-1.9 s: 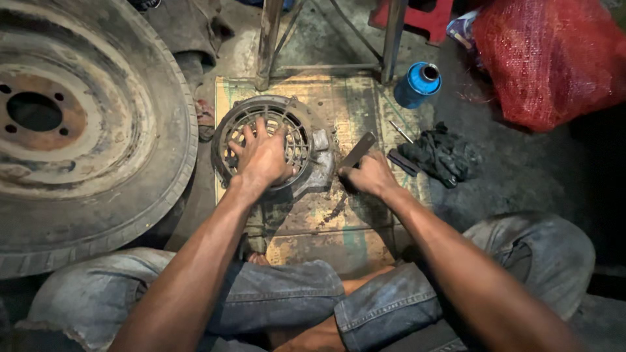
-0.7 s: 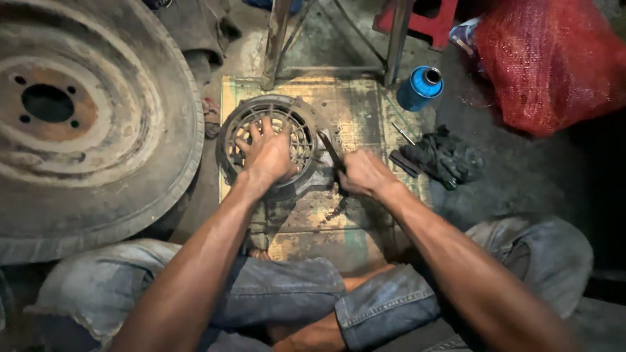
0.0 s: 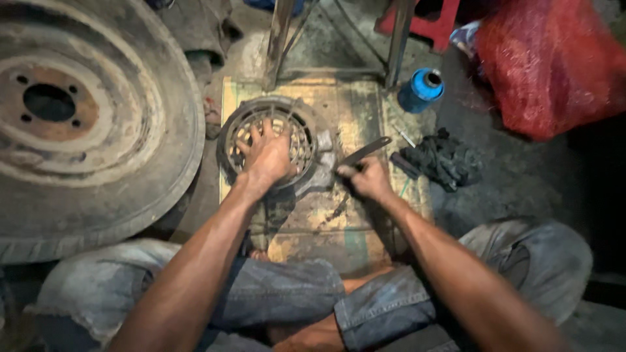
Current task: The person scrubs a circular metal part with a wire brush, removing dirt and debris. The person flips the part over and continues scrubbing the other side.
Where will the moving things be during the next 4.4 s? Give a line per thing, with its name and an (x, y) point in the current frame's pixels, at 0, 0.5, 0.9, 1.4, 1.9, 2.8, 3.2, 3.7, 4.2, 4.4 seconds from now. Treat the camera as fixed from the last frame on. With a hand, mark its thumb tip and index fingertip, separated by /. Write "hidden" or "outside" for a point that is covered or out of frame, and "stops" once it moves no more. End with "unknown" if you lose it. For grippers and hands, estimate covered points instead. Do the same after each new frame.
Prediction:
flat metal scraper blade: (363, 153) (362, 158) (358, 157) (377, 140) (356, 145) (342, 147) (323, 159) (350, 145) (339, 149) (341, 149)
left hand: (296, 174)/(288, 128) (296, 172)/(287, 125) (298, 171)/(289, 124) (292, 175)/(285, 133) (274, 169)/(290, 132) stops
right hand: (340, 170)/(343, 168) (341, 180)/(347, 177) (341, 180)/(348, 177) (354, 152)/(359, 149) (338, 155)/(340, 153) (335, 155)/(342, 154) (326, 171)/(323, 158) (335, 155)/(335, 159) (328, 163)/(330, 164) (330, 158)/(331, 160)

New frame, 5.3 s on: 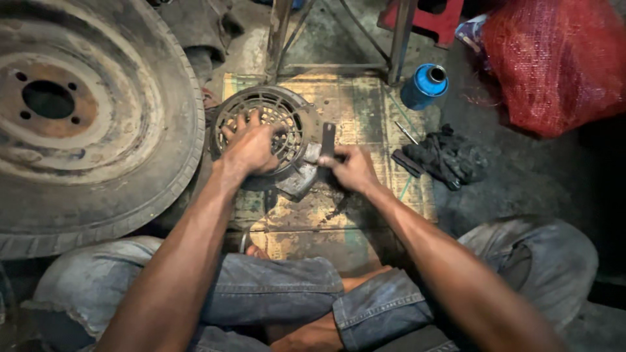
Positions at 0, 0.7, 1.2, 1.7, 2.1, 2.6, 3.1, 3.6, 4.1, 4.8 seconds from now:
flat metal scraper blade: (328, 146) (352, 176) (325, 178) (330, 172) (328, 168) (326, 167) (318, 174) (311, 174) (317, 173) (311, 147)
left hand: (274, 165)/(287, 126) (271, 167)/(283, 126) (273, 165)/(285, 125) (273, 163)/(287, 127) (271, 162)/(290, 124) (275, 161)/(287, 125) (272, 166)/(289, 129) (274, 165)/(288, 128) (269, 166)/(284, 127) (282, 159)/(264, 111)
right hand: (323, 162)/(327, 156) (342, 154)/(339, 147) (322, 181)/(327, 173) (327, 168)/(326, 168) (327, 167)/(327, 168) (325, 174)/(326, 172) (318, 179)/(320, 166) (314, 182)/(314, 171) (321, 177)/(319, 165) (317, 154)/(316, 146)

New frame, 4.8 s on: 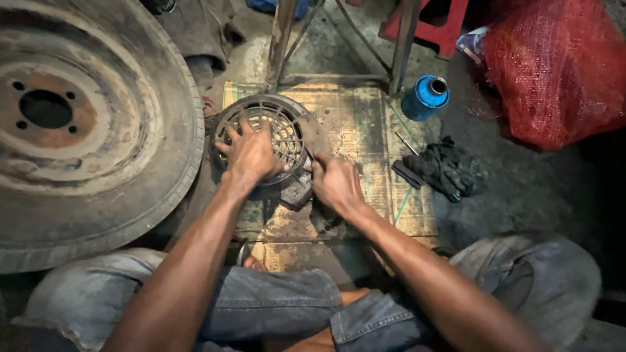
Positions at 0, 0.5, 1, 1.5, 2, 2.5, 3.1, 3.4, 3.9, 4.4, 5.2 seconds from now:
round grilled fan cover: (268, 147) (267, 147) (267, 150) (268, 150) (270, 150) (269, 150) (267, 154) (266, 155) (267, 160) stops
flat metal scraper blade: (312, 157) (313, 163) (305, 179) (301, 186) (307, 187) (309, 177) (312, 163) (310, 160) (315, 163) (312, 147) (315, 157)
left hand: (283, 170)/(266, 121) (285, 169)/(266, 122) (283, 172)/(267, 127) (285, 172)/(266, 129) (289, 172)/(267, 125) (287, 173)/(266, 128) (276, 173)/(269, 127) (281, 179)/(268, 134) (266, 179)/(269, 130) (269, 181)/(269, 132) (268, 183)/(268, 139)
right hand: (317, 165)/(317, 156) (316, 166)/(311, 153) (309, 183)/(305, 177) (306, 185)/(297, 176) (312, 184)/(303, 182) (314, 180)/(311, 172) (315, 169)/(315, 164) (312, 160)/(313, 154) (318, 165)/(318, 162) (318, 153)/(313, 145) (317, 155)/(320, 153)

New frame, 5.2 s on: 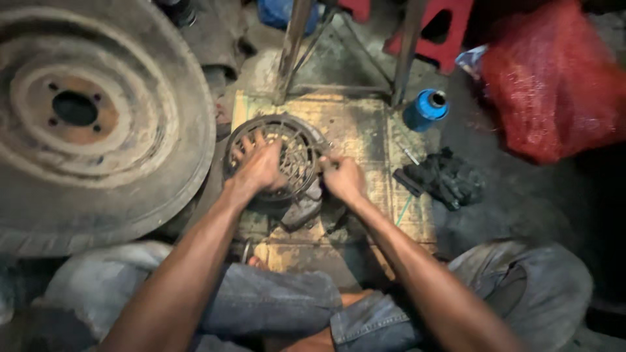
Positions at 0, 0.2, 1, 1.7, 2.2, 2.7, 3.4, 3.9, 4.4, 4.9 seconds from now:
flat metal scraper blade: (322, 161) (322, 157) (322, 165) (323, 165) (320, 167) (313, 188) (311, 192) (316, 188) (323, 183) (335, 180)
right hand: (323, 160)/(327, 158) (323, 151)/(319, 151) (323, 169)/(325, 164) (326, 172)/(322, 168) (324, 167)/(323, 161) (314, 191)/(317, 183) (322, 194)/(314, 188) (317, 191)/(314, 182) (328, 187)/(323, 177) (342, 183)/(336, 179)

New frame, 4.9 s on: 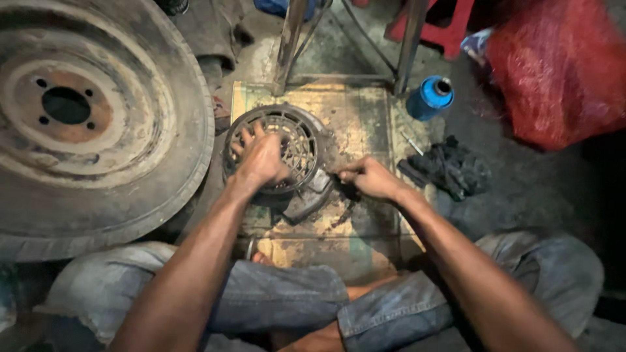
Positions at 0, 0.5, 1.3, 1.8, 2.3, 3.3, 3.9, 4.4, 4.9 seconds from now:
flat metal scraper blade: (336, 173) (324, 175) (336, 155) (331, 151) (333, 156) (333, 161) (343, 175) (339, 182) (341, 182)
right hand: (344, 176)/(338, 173) (329, 178)/(325, 176) (338, 155)/(336, 155) (338, 153)/(336, 148) (342, 173)/(336, 158) (346, 179)/(341, 152) (355, 201)/(358, 183) (350, 195)/(339, 180) (349, 199)/(339, 181)

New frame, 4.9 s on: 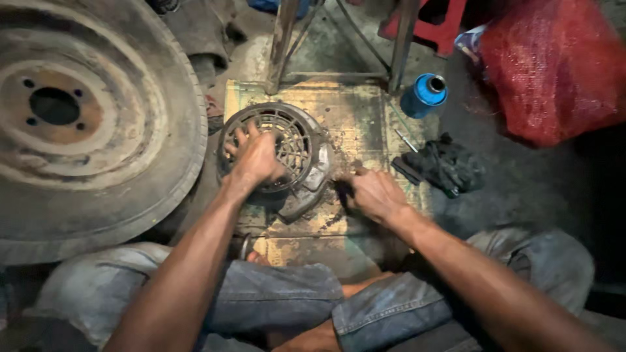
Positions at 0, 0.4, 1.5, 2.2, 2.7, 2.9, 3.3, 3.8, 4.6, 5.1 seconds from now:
flat metal scraper blade: (337, 180) (325, 168) (344, 172) (342, 170) (337, 156) (344, 172) (344, 170) (344, 180) (344, 159) (335, 145)
left hand: (274, 176)/(276, 143) (279, 164)/(282, 133) (276, 172)/(281, 136) (273, 172)/(278, 136) (277, 173)/(284, 134) stops
right hand: (346, 196)/(336, 178) (341, 189)/(323, 166) (340, 170)/(341, 165) (342, 172)/(341, 166) (337, 156)/(338, 149) (342, 178)/(339, 170) (342, 171)/(346, 166) (342, 180)/(342, 177) (344, 164)/(343, 158) (334, 149)/(336, 143)

